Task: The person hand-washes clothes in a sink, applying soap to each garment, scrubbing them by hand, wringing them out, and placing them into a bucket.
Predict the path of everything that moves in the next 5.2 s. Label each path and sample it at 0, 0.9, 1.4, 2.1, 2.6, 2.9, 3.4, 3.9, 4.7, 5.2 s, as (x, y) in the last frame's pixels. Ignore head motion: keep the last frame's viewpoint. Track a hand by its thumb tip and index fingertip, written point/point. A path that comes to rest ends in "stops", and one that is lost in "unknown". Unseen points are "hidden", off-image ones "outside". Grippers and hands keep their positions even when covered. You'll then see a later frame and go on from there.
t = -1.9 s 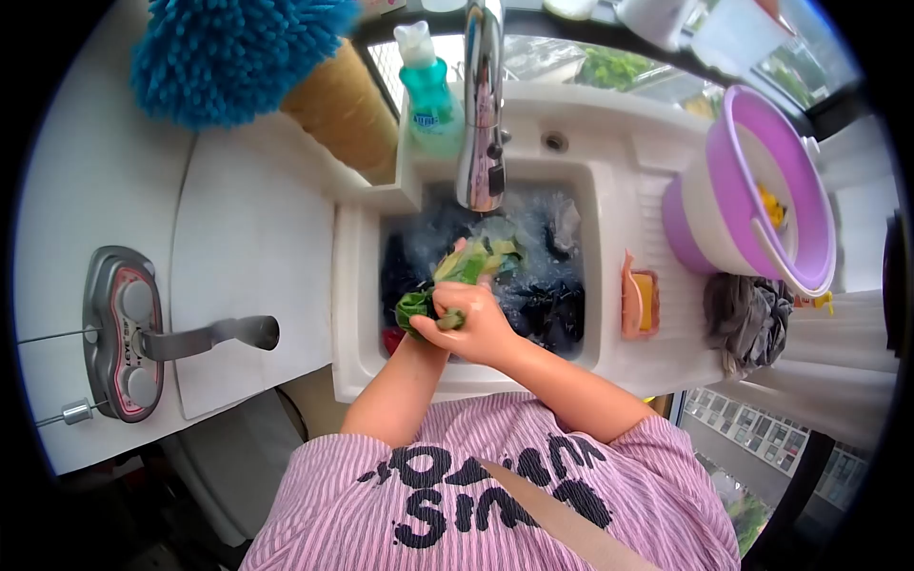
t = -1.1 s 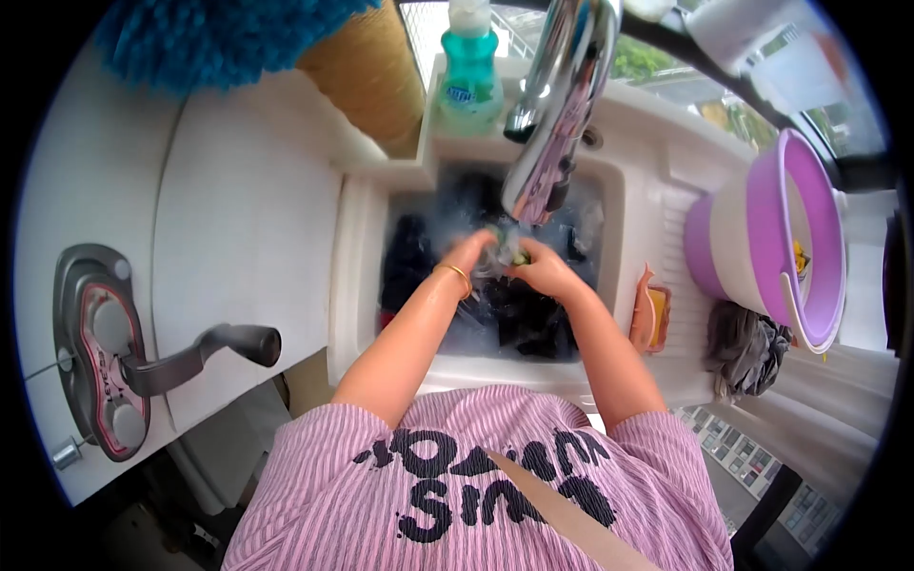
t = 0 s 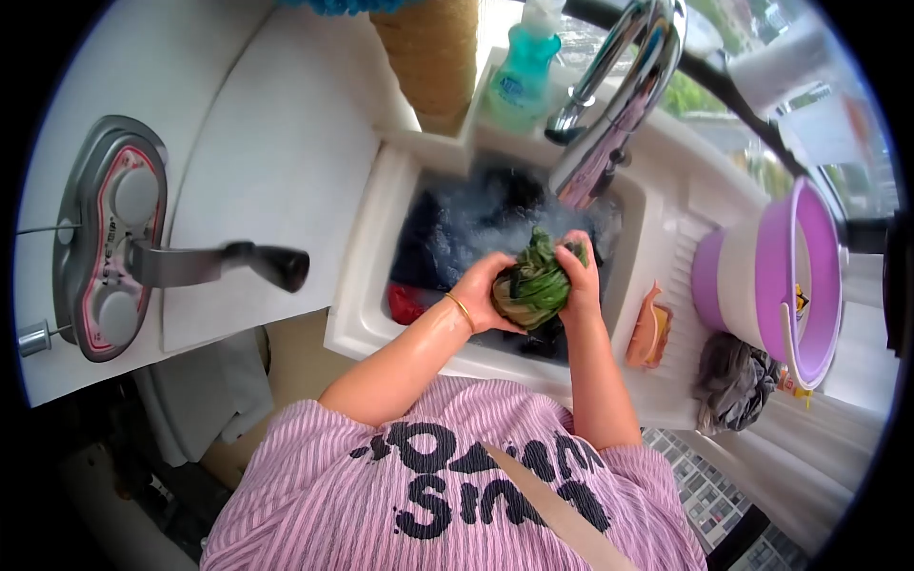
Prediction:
light green patterned garment: (533, 285) (558, 252) (517, 297) (735, 271) (805, 276) hidden hidden hidden hidden hidden
small white garment: (607, 223) (607, 223) (607, 223) (607, 223) (607, 223) (596, 233) (541, 256) (502, 266) (523, 231) (444, 208)
dark green underwear: hidden hidden hidden hidden hidden hidden (575, 300) (575, 300) (575, 300) (516, 272)
left hand: (519, 262)/(538, 268) (562, 304)/(564, 307) (539, 344)/(537, 338) (501, 333)/(510, 332) (480, 289)/(482, 288) (498, 289)/(501, 287) (521, 264)/(512, 237) (474, 243)/(471, 240) (460, 191)/(460, 192) (419, 170)/(421, 167)
right hand: (562, 250)/(564, 237) (529, 219)/(514, 216) (494, 271)/(482, 270) (769, 252)/(768, 238) (676, 238)/(680, 228) (566, 247)/(585, 239) (495, 326)/(494, 307) (542, 273)/(548, 256) (623, 219)/(635, 222) (532, 288)/(537, 283)

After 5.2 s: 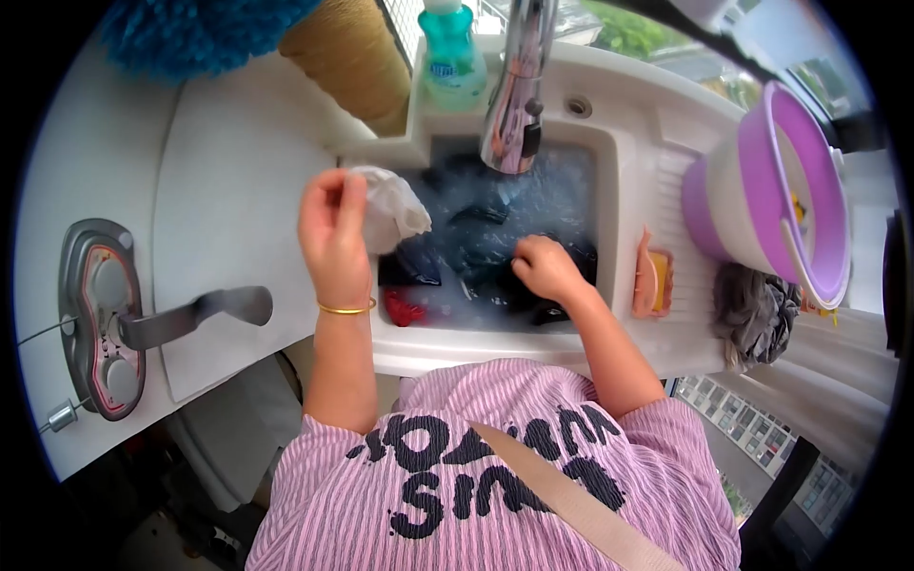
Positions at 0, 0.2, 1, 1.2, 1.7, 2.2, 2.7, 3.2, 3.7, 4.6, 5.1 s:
small white garment: (387, 208) (417, 214) (403, 207) (405, 213) (403, 212) (422, 217) stops
dark green underwear: (493, 250) (507, 236) (522, 221) (501, 225) (490, 224) (516, 251) (567, 229) (513, 267) (506, 274) (565, 295) (506, 246)
left hand: (350, 181)/(352, 177) (415, 208)/(412, 202) (450, 200)/(447, 198) (461, 217)/(453, 214) (463, 225)/(457, 214) (502, 261)/(504, 213) (460, 176)/(455, 155) (414, 282)/(430, 272) (424, 331)/(432, 328) (343, 338)/(316, 316) (420, 204)/(416, 194)
right hand: (517, 261)/(521, 255) (549, 212)/(557, 225) (612, 167)/(614, 181) (541, 222)/(557, 204) (547, 233)/(550, 228) (520, 233)/(523, 232) (714, 171)/(687, 160) (608, 312)/(598, 294) (569, 360)/(551, 346) (769, 328)/(778, 293) (663, 224)/(665, 209)

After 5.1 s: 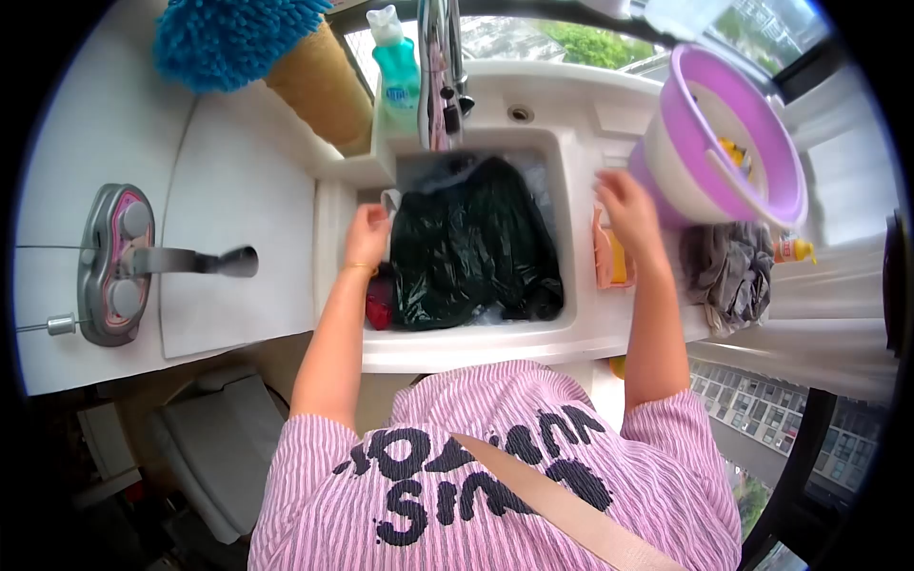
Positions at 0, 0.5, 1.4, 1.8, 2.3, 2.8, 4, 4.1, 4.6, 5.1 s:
dark green underwear: (468, 246) (469, 240) (476, 240) (469, 235) (477, 239) (458, 248) (451, 240) (444, 247) (435, 232) (447, 241)
yellow soap bar: (618, 257) (614, 243) (618, 242) (551, 241) (416, 272) (497, 218) (614, 243) stops
left hand: (387, 215)/(383, 207) (435, 283)/(403, 285) (436, 265)/(437, 261) (411, 231)/(447, 239) (441, 248)/(452, 238) (475, 246)/(480, 233) (477, 239)/(487, 215) (460, 230)/(475, 213) (424, 227)/(436, 229) (437, 235)/(453, 235)
right hand: (600, 189)/(601, 177) (606, 251)/(623, 228) (617, 248)/(624, 240) (553, 240)/(556, 198) (418, 283)/(409, 247) (483, 221)/(491, 208) (504, 230)/(513, 212) (483, 245)/(491, 228) (428, 252)/(438, 243) (429, 238)/(447, 246)

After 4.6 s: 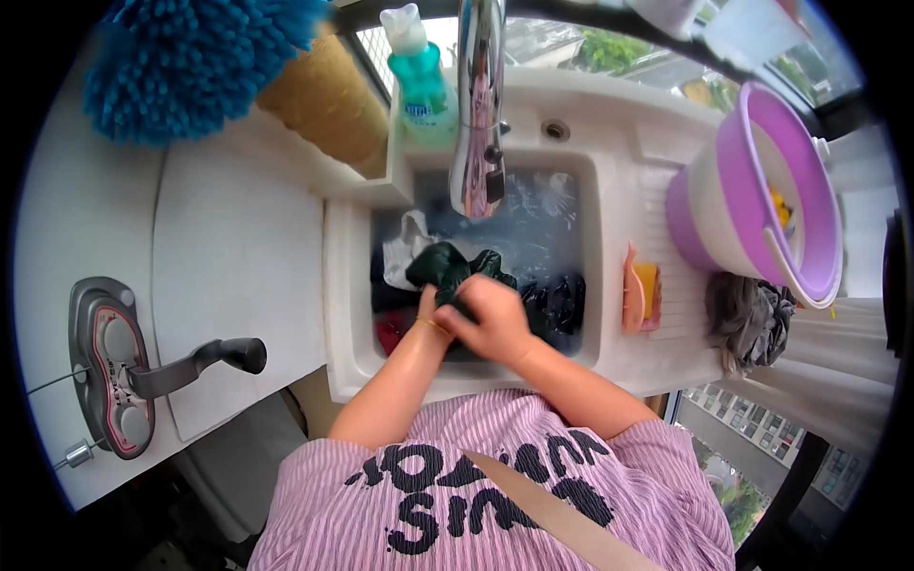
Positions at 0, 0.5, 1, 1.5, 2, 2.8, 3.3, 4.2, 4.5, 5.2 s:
dark green underwear: (460, 274) (472, 280) (491, 287) (487, 284) (490, 307) (500, 258) (486, 281) (495, 269) (496, 255) (471, 259)
left hand: (446, 260)/(460, 263) (460, 268)/(477, 269) (459, 275)/(467, 281) (453, 240)/(462, 240) (467, 252)/(485, 257) (464, 206)/(435, 202) (452, 232)/(427, 223) (478, 223)/(483, 225) (479, 273)/(462, 219) (438, 205)/(471, 201)
right hand: (454, 305)/(464, 294) (454, 281)/(472, 289) (501, 278)/(502, 266) (467, 282)/(477, 267) (466, 275)/(475, 277) (545, 217)/(563, 210) (538, 259)/(550, 250) (496, 225)/(512, 225) (511, 264)/(520, 237) (461, 249)/(477, 252)

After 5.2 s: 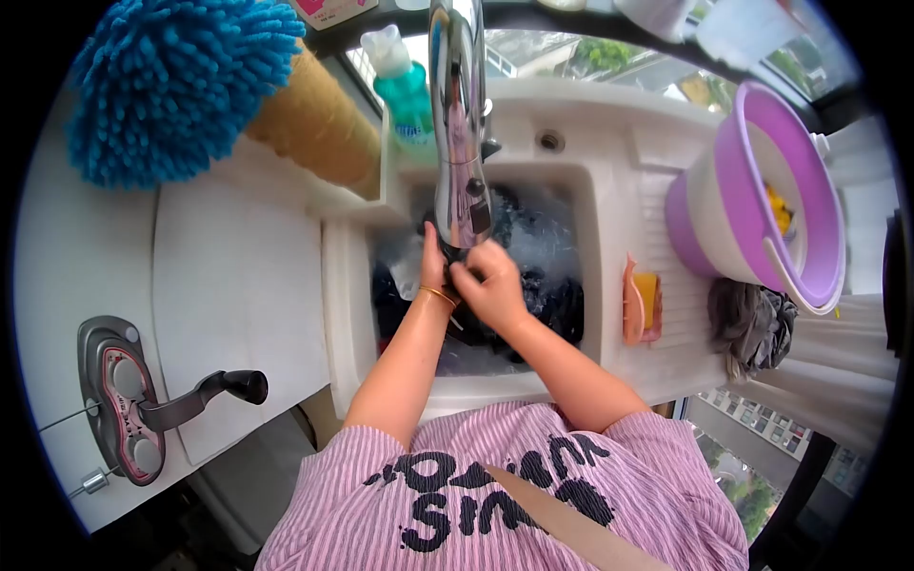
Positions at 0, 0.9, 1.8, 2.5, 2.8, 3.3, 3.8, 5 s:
dark green underwear: (468, 278) (501, 280) (498, 282) (496, 267) (501, 258) (496, 275) (474, 304) (481, 284)
left hand: (433, 224)/(467, 218) (459, 235)/(433, 216) (450, 296)/(459, 274) (451, 271)/(457, 256) (470, 265)/(474, 264) (452, 269)/(456, 259) (296, 300)/(332, 271) (425, 287)/(439, 277)
right hand: (458, 269)/(473, 272) (548, 215)/(563, 210) (480, 319)/(483, 307) (538, 266)/(533, 262) (527, 259)/(530, 246) (541, 275)/(533, 269) (673, 272)/(627, 248) (542, 272)/(529, 272)

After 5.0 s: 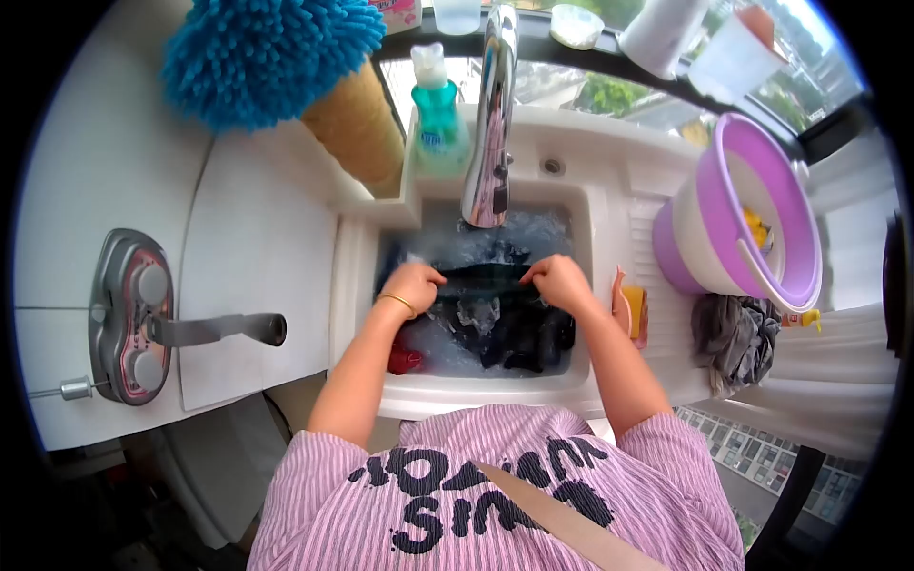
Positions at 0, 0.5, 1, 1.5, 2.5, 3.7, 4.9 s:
dark green underwear: (483, 285) (506, 267) (490, 292) (505, 306) (507, 304) (495, 318) (749, 183)
left hand: (430, 284)/(443, 278) (474, 301)/(494, 260) (487, 321)/(473, 275) (473, 258)/(492, 274) (466, 303)/(487, 312) (517, 353)/(519, 347) (468, 305)/(482, 298)
right hand: (539, 277)/(526, 278) (493, 341)/(493, 244) (511, 305)/(510, 287) (503, 295)/(509, 282) (525, 278)/(518, 261) (451, 311)/(458, 312) (510, 257)/(517, 233)

